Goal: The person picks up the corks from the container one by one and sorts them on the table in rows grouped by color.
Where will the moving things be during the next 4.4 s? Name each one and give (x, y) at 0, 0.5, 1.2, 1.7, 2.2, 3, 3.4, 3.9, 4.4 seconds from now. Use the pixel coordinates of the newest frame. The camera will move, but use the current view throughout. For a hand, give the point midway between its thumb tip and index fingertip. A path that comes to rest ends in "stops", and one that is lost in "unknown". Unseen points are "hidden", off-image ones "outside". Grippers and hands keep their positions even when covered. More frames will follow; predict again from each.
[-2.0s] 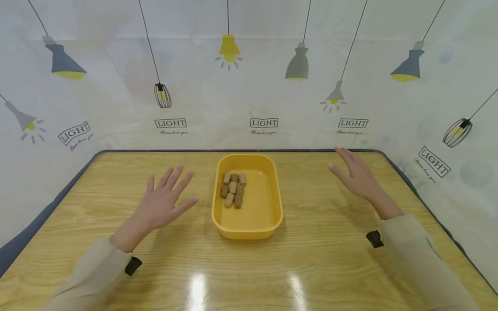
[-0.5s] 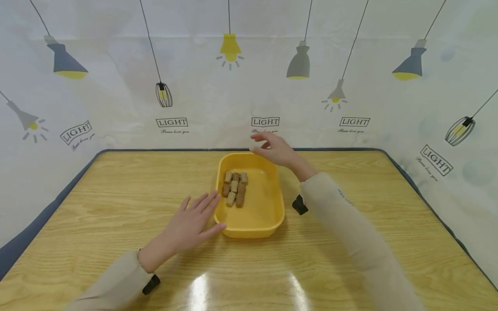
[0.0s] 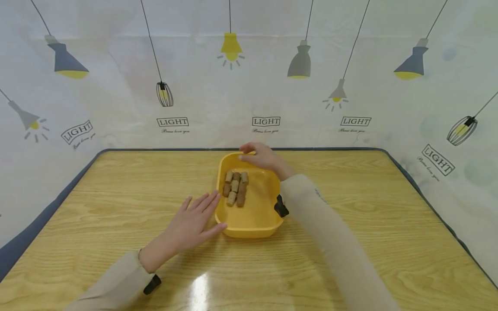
light tan cork: (244, 177) (244, 177) (244, 177) (244, 176) (244, 167) (256, 156) (266, 159) (281, 164) (293, 172)
right hand: (241, 154) (242, 164) (246, 175) (246, 176) (245, 167) (257, 157) (266, 160) (280, 164) (291, 171)

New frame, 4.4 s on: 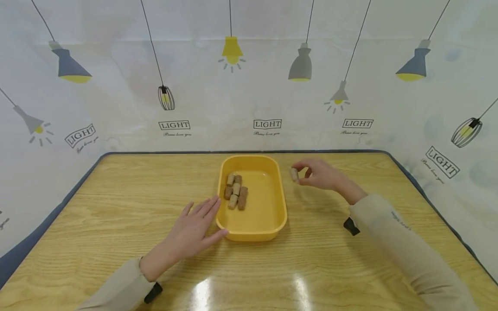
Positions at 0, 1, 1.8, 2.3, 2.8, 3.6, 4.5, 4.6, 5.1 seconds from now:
right hand: (292, 173) (296, 179) (297, 179) (287, 161) (252, 152) (233, 165) (231, 173) stops

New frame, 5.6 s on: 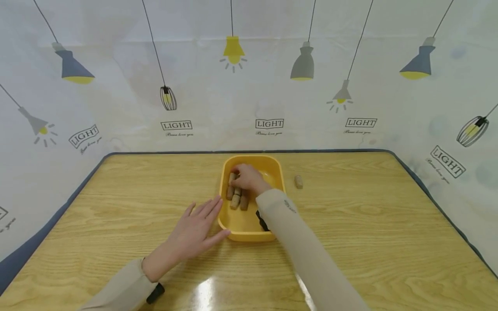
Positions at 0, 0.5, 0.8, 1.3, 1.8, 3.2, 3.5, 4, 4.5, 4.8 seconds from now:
light tan cork: (232, 178) (238, 170) (244, 161) (257, 158) (270, 160) (313, 178) stops
right hand: (232, 177) (238, 169) (244, 161) (255, 158) (268, 159) (309, 177) stops

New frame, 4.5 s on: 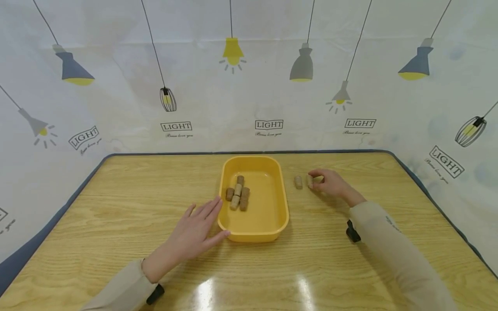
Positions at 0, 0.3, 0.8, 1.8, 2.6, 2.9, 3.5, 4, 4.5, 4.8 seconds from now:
right hand: (308, 178) (309, 178) (308, 173) (259, 153) (232, 173) (235, 179) (240, 184) stops

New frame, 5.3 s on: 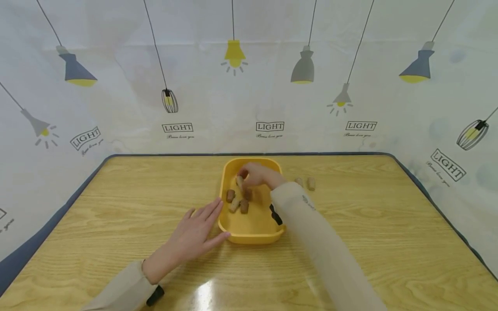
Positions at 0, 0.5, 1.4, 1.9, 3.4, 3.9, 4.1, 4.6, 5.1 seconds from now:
light tan cork: (240, 181) (248, 173) (279, 170) (301, 172) (323, 182) stops
right hand: (242, 181) (249, 174) (277, 169) (298, 170) (322, 180) (323, 180) (323, 180) (322, 177) (311, 165)

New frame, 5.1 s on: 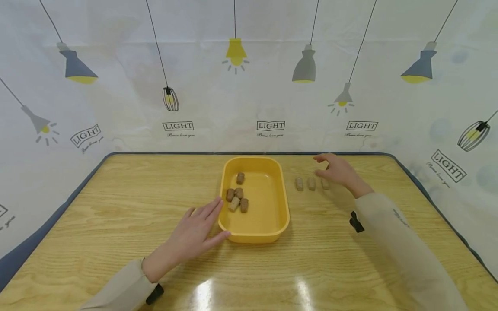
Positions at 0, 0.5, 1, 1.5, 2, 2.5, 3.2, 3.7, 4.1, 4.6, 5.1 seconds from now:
light tan cork: (234, 204) (234, 204) (234, 204) (234, 204) (234, 204) (234, 204) (233, 208) (231, 211) (231, 210) (233, 205) (234, 188)
right hand: (311, 164) (283, 150) (258, 151) (240, 167) (236, 182) (234, 196) (234, 202) (232, 204) (232, 203) (233, 200) (236, 186)

